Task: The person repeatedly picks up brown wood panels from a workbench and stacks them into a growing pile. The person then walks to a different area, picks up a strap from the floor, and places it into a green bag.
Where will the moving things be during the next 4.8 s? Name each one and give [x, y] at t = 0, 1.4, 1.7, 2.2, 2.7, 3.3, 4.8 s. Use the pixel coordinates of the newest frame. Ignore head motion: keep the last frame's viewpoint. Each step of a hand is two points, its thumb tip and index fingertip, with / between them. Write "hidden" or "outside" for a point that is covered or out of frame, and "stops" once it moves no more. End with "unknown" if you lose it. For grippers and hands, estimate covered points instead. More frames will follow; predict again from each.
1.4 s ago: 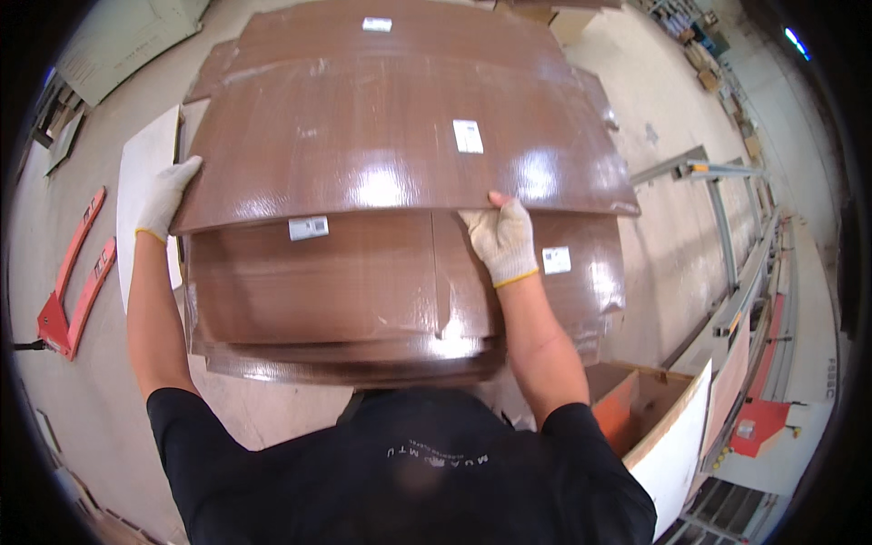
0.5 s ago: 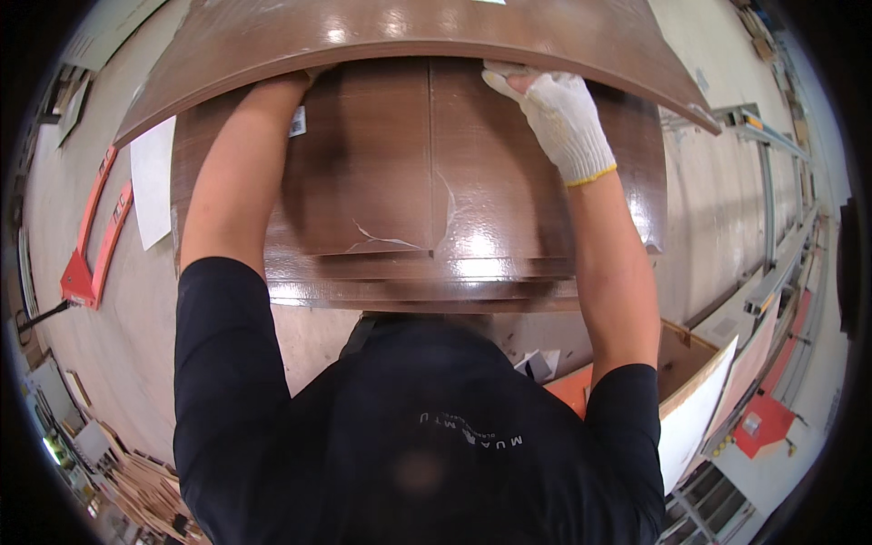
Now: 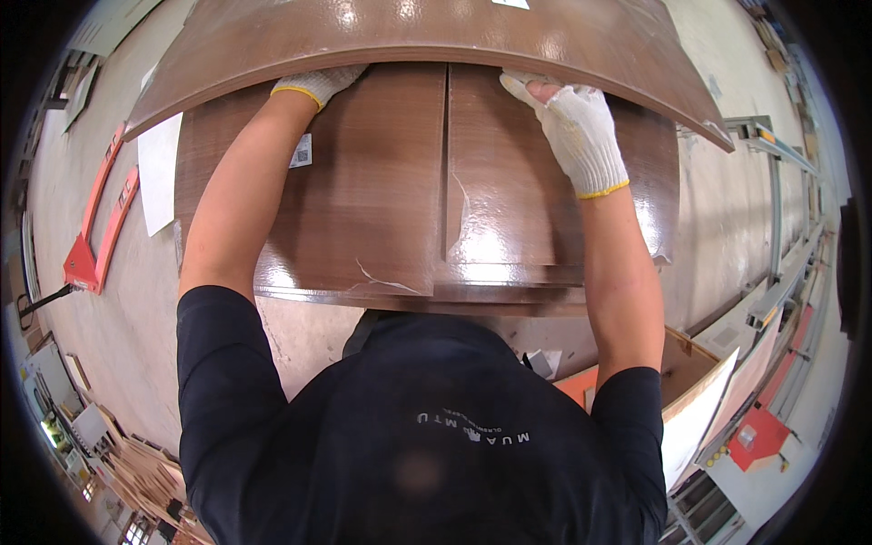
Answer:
large brown wood panel: [422, 19] [449, 9] [450, 15] [442, 23] [427, 25] stops
small brown wood panel: hidden [305, 194] [305, 194] [305, 194] [305, 194] [305, 194] [291, 215]
small brown wood panel: [538, 184] [552, 195] [550, 218] [558, 218] [525, 190] [530, 178] [536, 212]
right hand: [531, 97]/[510, 66] [512, 91]/[514, 82] [553, 67]/[514, 58] [539, 71]/[516, 78] [661, 213]/[653, 220] [643, 189]/[642, 191] [670, 158]/[671, 148]

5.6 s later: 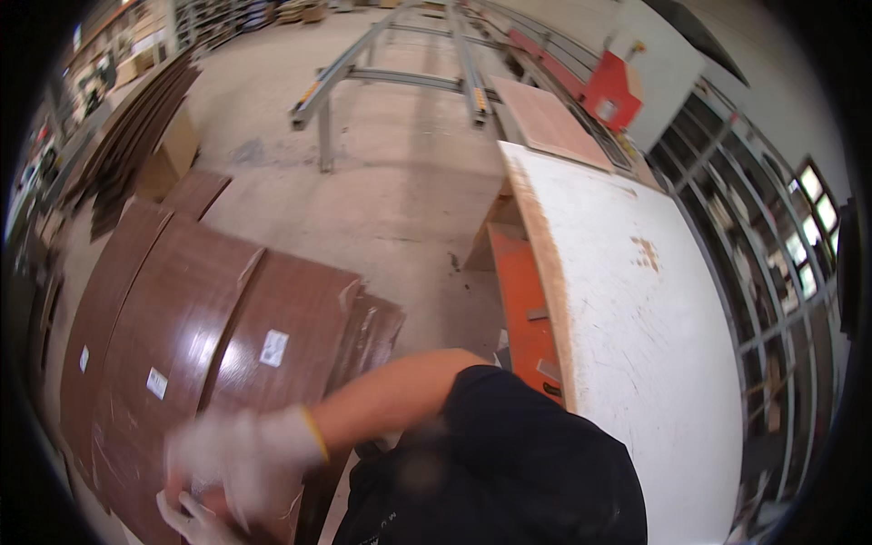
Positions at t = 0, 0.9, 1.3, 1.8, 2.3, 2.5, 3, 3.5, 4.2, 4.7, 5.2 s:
left hand: [183, 494]/[164, 494] [216, 388]/[194, 386] [216, 389]/[196, 389] [218, 394]/[199, 393] unknown
right hand: [240, 493]/[202, 482] outside outside [440, 445]/[418, 431] [442, 392]/[429, 383] [437, 402]/[425, 394] [438, 404]/[426, 395] [440, 395]/[435, 386] outside outside outside

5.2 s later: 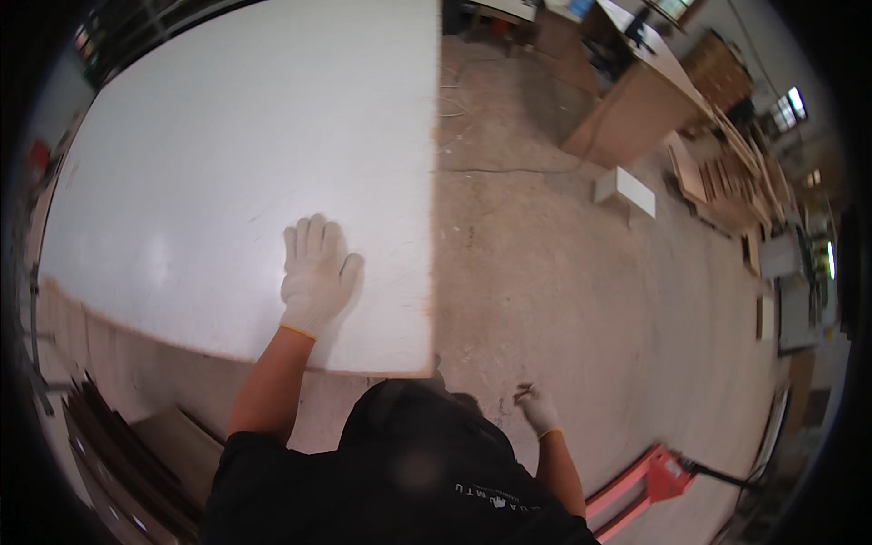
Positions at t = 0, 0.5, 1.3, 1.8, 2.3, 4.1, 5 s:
left hand: [351, 254]/[334, 237] [374, 188]/[352, 179] [358, 110]/[332, 117] [363, 38]/[343, 43] [336, 23]/[322, 29] [321, 25]/[302, 25] [312, 16]/[295, 13]
right hand: [519, 399]/[518, 391] [553, 403]/[548, 405] [569, 202]/[564, 204] [561, 150]/[559, 155] [501, 67]/[501, 68] [359, 29]/[361, 29] [354, 35]/[357, 36]

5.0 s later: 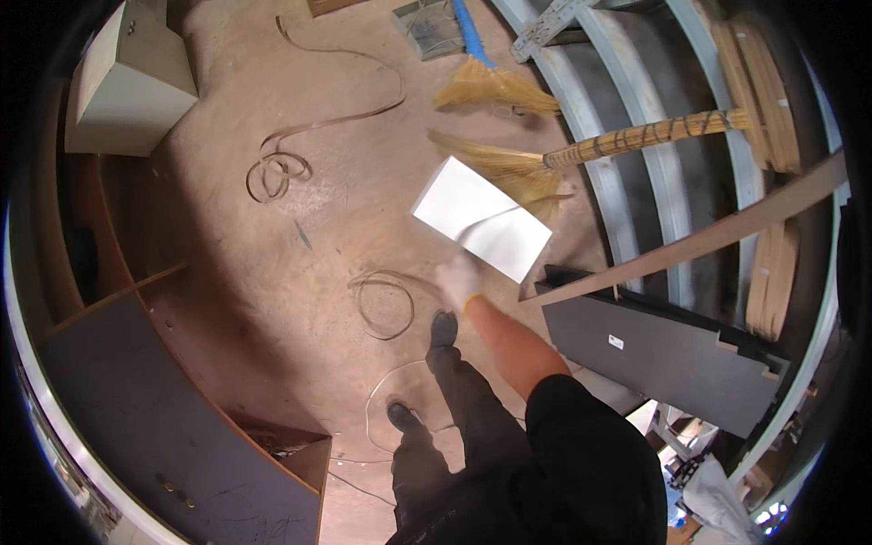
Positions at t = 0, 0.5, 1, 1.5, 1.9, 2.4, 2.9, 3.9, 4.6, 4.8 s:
short brown strap: [480, 229] [128, 344] [71, 209] [231, 135] [251, 173] hidden hidden hidden hidden hidden
long coiled brown strap bundle: [283, 166] [283, 166] [283, 166] [278, 158] [311, 166] [321, 122] [287, 116] hidden hidden hidden
left hand: [198, 540]/[177, 544] [180, 393]/[217, 334] [104, 229]/[119, 190] [249, 182]/[247, 192] [281, 178]/[289, 196] [315, 138]/[318, 137] [281, 119]/[283, 126] outside unknown
right hand: [439, 277]/[445, 275] [176, 425]/[164, 400] [41, 177]/[47, 148] [347, 63]/[362, 53] [371, 93]/[377, 84] [329, 132]/[337, 122] [291, 116]/[300, 111] unknown

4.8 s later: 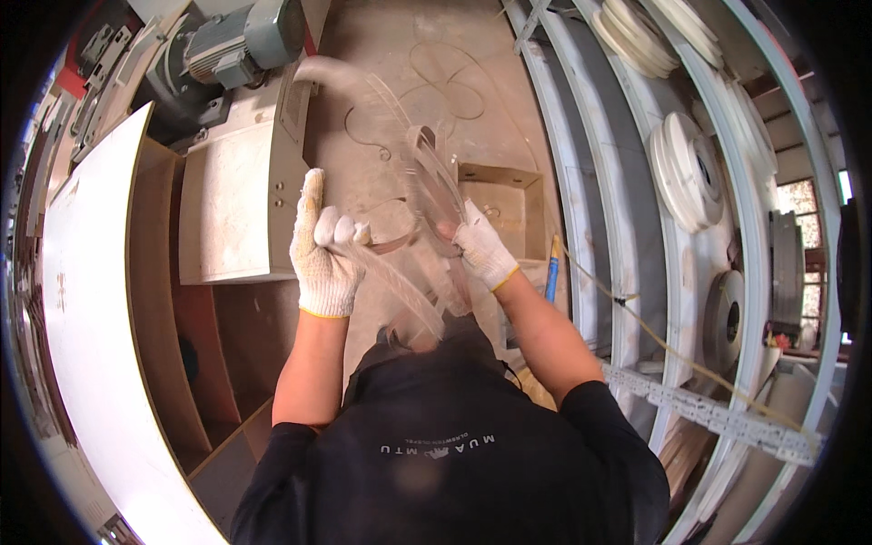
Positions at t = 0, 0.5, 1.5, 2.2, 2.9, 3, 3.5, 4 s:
long coiled brown strap bundle: [433, 218] [511, 183] [520, 194] [502, 214] [496, 224] [496, 224] [498, 224] [488, 220]
short curled brown strap: [362, 138] [362, 138] [362, 138] [362, 138] [356, 150] [357, 149] [419, 166] [425, 163]
left hand: [298, 200]/[315, 183] [458, 138]/[466, 149] [370, 186]/[368, 194] [384, 168]/[372, 163] [367, 174]/[365, 169] [365, 176]/[364, 173] [408, 183]/[410, 179] [408, 180]/[410, 177]
right hand: [439, 222]/[438, 195] [517, 190]/[502, 192] [519, 213]/[538, 209] [519, 224]/[524, 222] [548, 239]/[565, 236] [551, 250]/[565, 253] [489, 259]/[500, 261] [463, 248]/[476, 245]

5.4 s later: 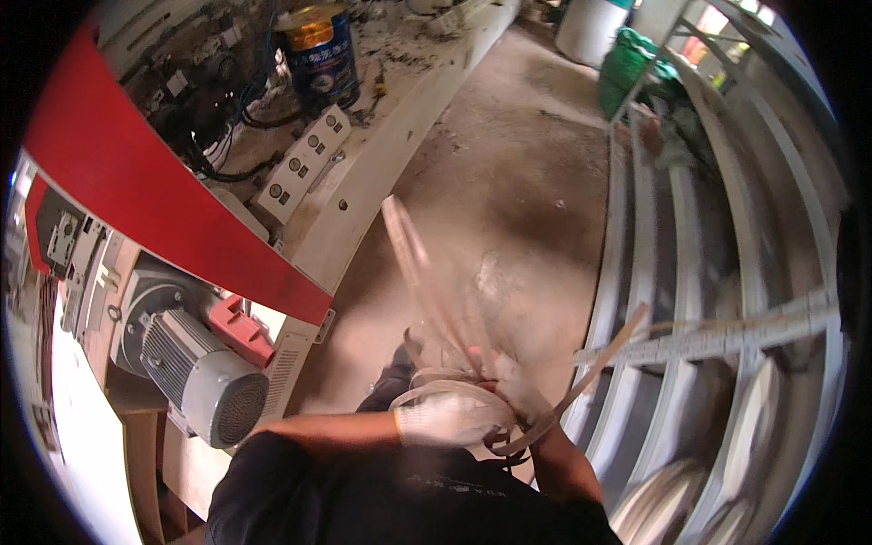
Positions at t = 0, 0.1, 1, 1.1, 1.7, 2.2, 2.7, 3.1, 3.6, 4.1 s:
long coiled brown strap bundle: [470, 368] [495, 335] [570, 87] [572, 75] [583, 45] [617, 10] [650, 10] [645, 60] stops
left hand: [475, 425]/[489, 414] [500, 379]/[514, 368] [575, 102]/[571, 103] [579, 91]/[575, 94] [582, 50]/[583, 51] [586, 26]/[586, 24] [585, 32]/[585, 30] [587, 37]/[584, 36] [599, 40]/[595, 40] [588, 40]/[583, 41]
right hand: [477, 373]/[469, 353] [505, 330]/[500, 306] [581, 84]/[569, 84] [582, 70]/[571, 74] [584, 50]/[584, 47] [620, 12]/[618, 8] [650, 6]/[650, 6] [643, 57]/[648, 60] [651, 53]/[652, 55] [609, 30]/[608, 28]

